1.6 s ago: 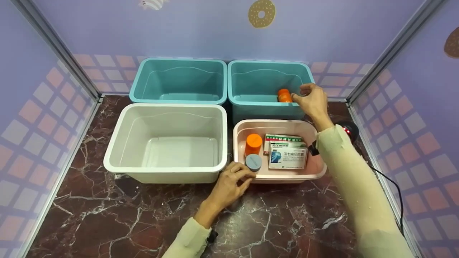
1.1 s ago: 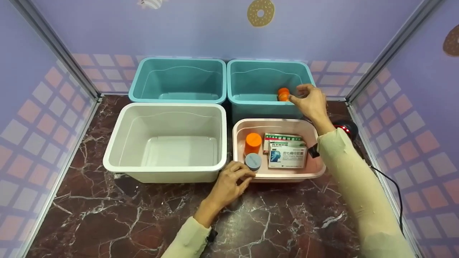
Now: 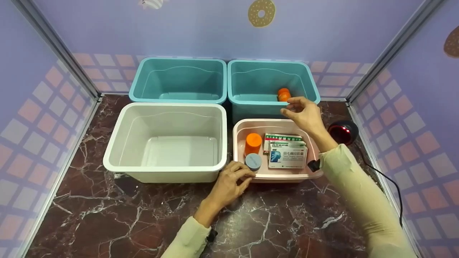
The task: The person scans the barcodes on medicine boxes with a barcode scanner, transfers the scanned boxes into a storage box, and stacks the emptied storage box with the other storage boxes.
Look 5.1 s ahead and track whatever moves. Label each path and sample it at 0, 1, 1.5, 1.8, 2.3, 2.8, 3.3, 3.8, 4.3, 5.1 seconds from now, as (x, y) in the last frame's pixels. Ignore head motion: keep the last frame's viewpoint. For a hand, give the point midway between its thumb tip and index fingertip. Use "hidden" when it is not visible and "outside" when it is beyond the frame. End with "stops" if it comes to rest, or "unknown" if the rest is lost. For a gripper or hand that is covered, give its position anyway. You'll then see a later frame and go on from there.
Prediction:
right hand: (282, 103) (274, 117) (272, 123) (269, 127) (264, 134) (260, 137) (258, 137) stops

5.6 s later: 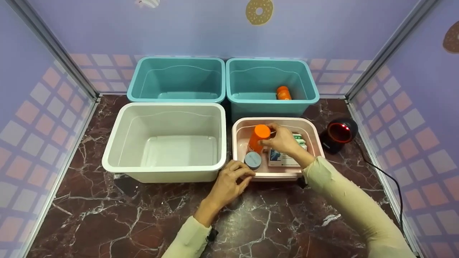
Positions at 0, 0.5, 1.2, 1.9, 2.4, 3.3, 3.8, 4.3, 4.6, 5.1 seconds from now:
orange medicine bottle: (259, 138) (266, 137) (276, 135) (288, 132) (299, 130) (323, 126) (335, 124) (340, 125) (342, 128) (342, 130)
right hand: (260, 133) (267, 132) (276, 129) (289, 125) (300, 122) (325, 118) (337, 117) (343, 117) (344, 120) (344, 122)

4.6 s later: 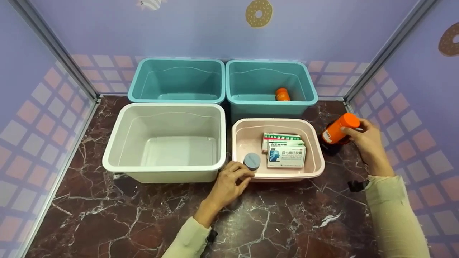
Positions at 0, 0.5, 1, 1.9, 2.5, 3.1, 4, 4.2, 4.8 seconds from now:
orange medicine bottle: (340, 129) (341, 131) (342, 134) (343, 130) (339, 124) (336, 118) (331, 107) (329, 103) (320, 95)
right hand: (342, 121) (343, 123) (345, 125) (344, 121) (341, 114) (338, 110) (333, 98) (331, 96) (322, 87)

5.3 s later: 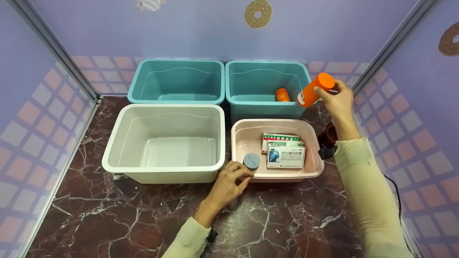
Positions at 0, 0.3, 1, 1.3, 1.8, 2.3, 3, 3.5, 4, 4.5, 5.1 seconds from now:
orange medicine bottle: (315, 90) (311, 88) (304, 85) (301, 86) (296, 89) (294, 90) (293, 91) (265, 99) stops
right hand: (316, 83) (313, 81) (306, 78) (302, 80) (295, 84) (294, 85) (294, 88) (294, 88) (294, 87) (292, 89) (286, 92)

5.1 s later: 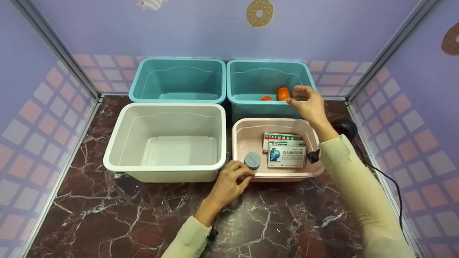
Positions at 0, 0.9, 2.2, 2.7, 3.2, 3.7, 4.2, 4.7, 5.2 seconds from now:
right hand: (288, 92) (283, 97) (272, 117) (265, 127) (261, 138) (256, 147) (253, 154) (251, 159) (249, 161)

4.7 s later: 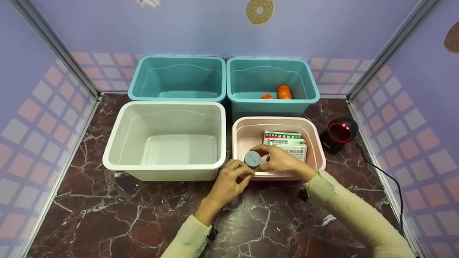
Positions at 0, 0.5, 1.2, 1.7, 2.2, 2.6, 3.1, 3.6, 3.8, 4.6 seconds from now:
gray-capped medicine bottle: (252, 160) (252, 160) (252, 158) (256, 154) (264, 147) (273, 139) (285, 131) (300, 124) (306, 121) (330, 118)
right hand: (251, 158) (249, 159) (249, 158) (255, 149) (263, 141) (272, 134) (285, 125) (300, 117) (307, 115) (329, 111)

